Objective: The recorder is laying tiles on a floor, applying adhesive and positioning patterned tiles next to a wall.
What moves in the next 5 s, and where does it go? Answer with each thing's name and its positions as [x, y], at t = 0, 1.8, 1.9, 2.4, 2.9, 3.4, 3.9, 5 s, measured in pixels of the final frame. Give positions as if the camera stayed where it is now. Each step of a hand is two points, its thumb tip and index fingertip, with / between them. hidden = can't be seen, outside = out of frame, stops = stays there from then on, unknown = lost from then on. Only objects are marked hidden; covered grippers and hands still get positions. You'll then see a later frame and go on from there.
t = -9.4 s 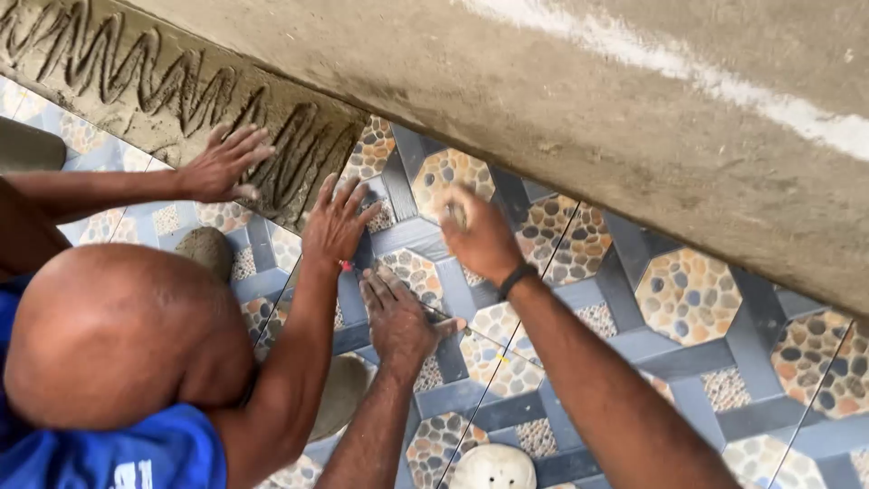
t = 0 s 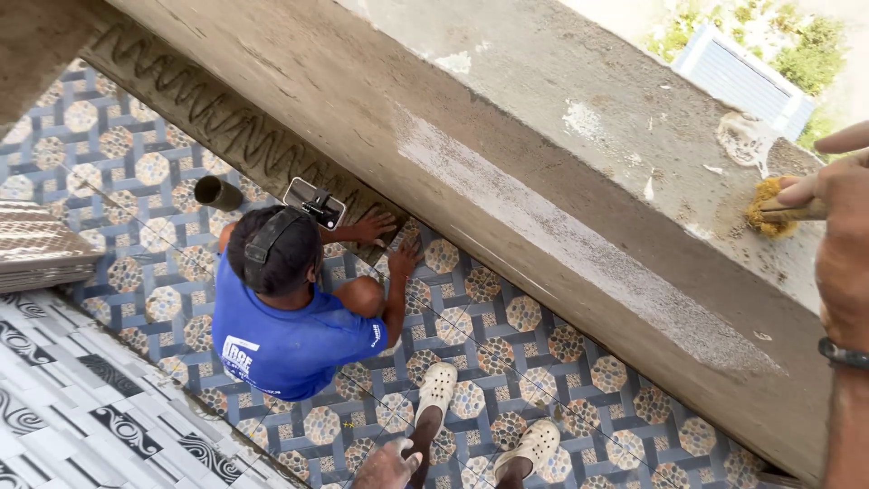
small hammer with yellow handle: [790, 206] hidden outside outside outside [393, 427] [342, 346] [387, 280]
dark cylindrical cup: [217, 193] [217, 193] [217, 193] [217, 193] [217, 193] [217, 193] [217, 193] [280, 213]
left hand: [418, 456]/[406, 444] [376, 463]/[380, 439] [371, 481]/[374, 453] outside [137, 486]/[141, 478] [145, 399]/[149, 391] [136, 294]/[141, 283] [265, 240]/[286, 204]
right hand: [838, 175]/[807, 193] outside outside outside [436, 463]/[433, 462] [396, 419]/[394, 421] [338, 335]/[343, 328] [379, 286]/[391, 280]

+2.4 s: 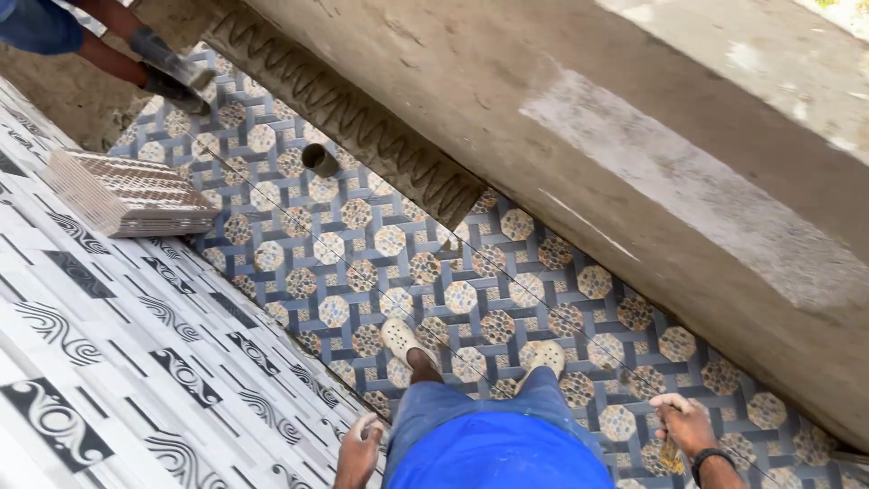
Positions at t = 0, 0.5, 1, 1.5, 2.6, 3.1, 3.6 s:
small hammer with yellow handle: [669, 446] [514, 396] [455, 305] [403, 222] [436, 208] [447, 219] [470, 230]
dark cylindrical cup: [319, 160] [319, 160] [319, 160] [319, 160] [364, 172] [322, 153] [340, 158]
left hand: [384, 420]/[377, 412] [274, 376]/[273, 374] [275, 309]/[274, 307] [267, 223]/[267, 216] [350, 196]/[367, 164] [326, 164]/[299, 133] [380, 177]/[381, 152]
right hand: [663, 401]/[653, 400] [526, 371]/[522, 372] [480, 342]/[478, 345] [439, 257]/[441, 253] [450, 240]/[459, 237] [457, 256]/[464, 252] [473, 266]/[487, 255]

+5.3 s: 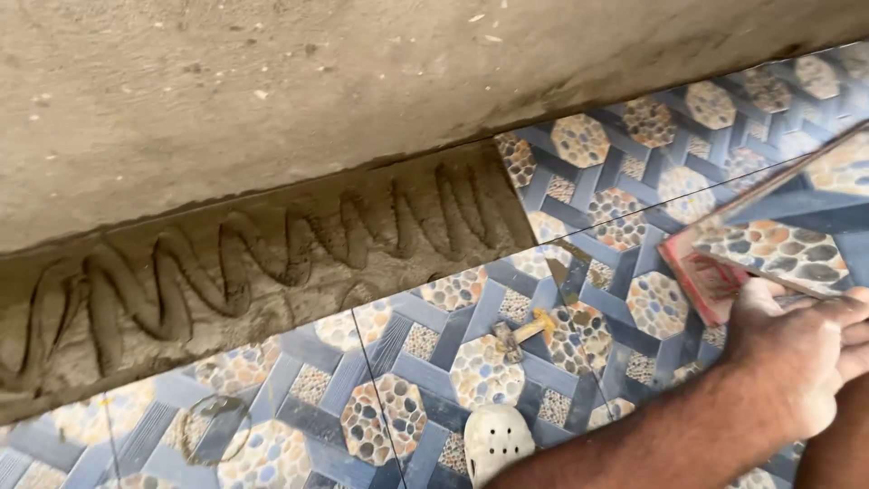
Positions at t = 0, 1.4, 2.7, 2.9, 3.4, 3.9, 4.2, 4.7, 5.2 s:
small hammer with yellow handle: [523, 333] [523, 333] [523, 333] [523, 333] [523, 333] [523, 333] [523, 333] [542, 320] [533, 174]
cut blue pebble-pattern tile: [794, 217] [422, 229] [444, 231] [446, 233] [437, 231] [434, 225] [435, 225] [435, 213] [438, 225]
left hand: [849, 315]/[827, 292] [325, 240]/[339, 254] [340, 252]/[345, 263] [345, 254]/[328, 272] [364, 264]/[339, 257] [391, 333]/[374, 230] [388, 328]/[376, 227] [389, 319]/[385, 218] [395, 324]/[394, 223]

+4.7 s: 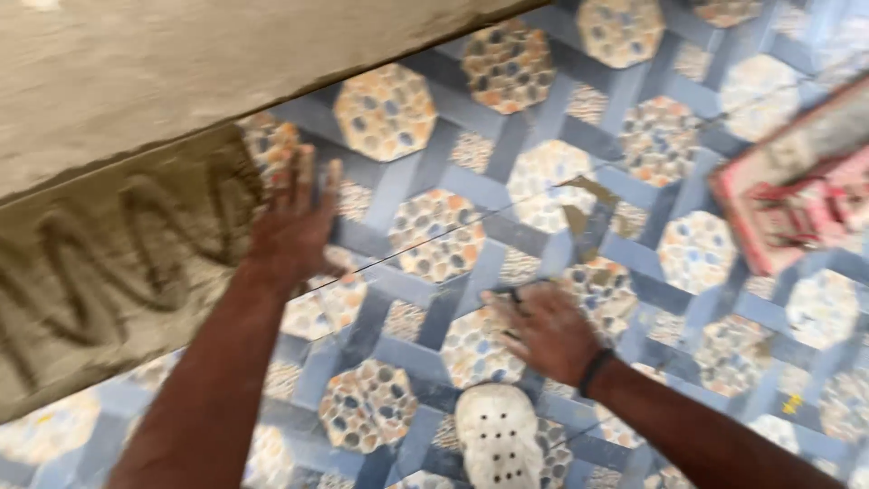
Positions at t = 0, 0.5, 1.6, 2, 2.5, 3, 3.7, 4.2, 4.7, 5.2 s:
small hammer with yellow handle: [519, 299] [515, 155] [460, 143] [405, 153] [456, 93] [447, 117] [436, 129] [423, 140] [404, 253] [402, 291]
left hand: [348, 281]/[332, 163] [355, 288]/[344, 169] [367, 288]/[353, 170] [361, 283]/[340, 166] [358, 285]/[341, 171] [358, 284]/[341, 170] [362, 282]/[345, 168] [351, 277]/[334, 164] stops
right hand: [503, 344]/[492, 290] [482, 170]/[495, 143] [431, 152]/[427, 134] [393, 161]/[387, 132] [440, 97]/[444, 87] [438, 118]/[439, 110] [425, 142]/[422, 135] [411, 153]/[411, 135] [408, 254]/[407, 251] [405, 305]/[399, 299]

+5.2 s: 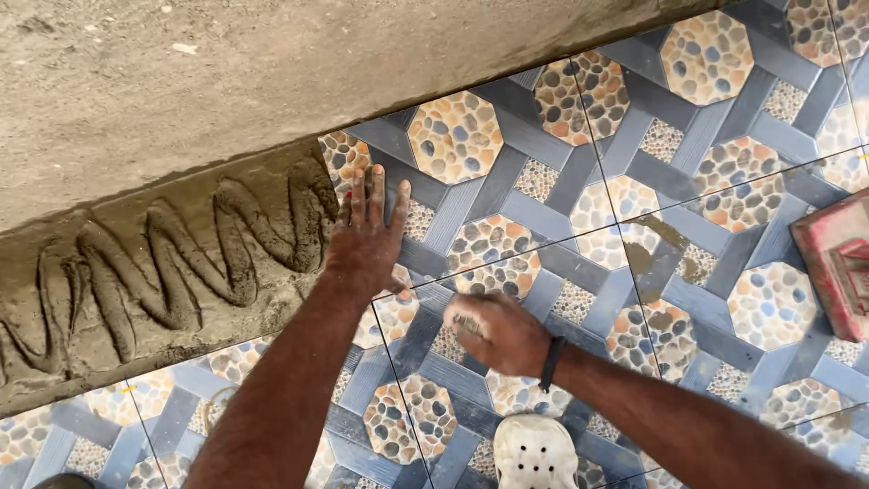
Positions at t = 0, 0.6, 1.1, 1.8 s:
small hammer with yellow handle: [467, 325] [480, 324] [502, 275] [439, 263]
left hand: [406, 295]/[400, 178] [396, 292]/[393, 176] [385, 285]/[380, 173] [314, 348]/[218, 349]
right hand: [457, 332]/[450, 325] [469, 326]/[465, 316] [484, 291]/[482, 289] [429, 270]/[424, 239]

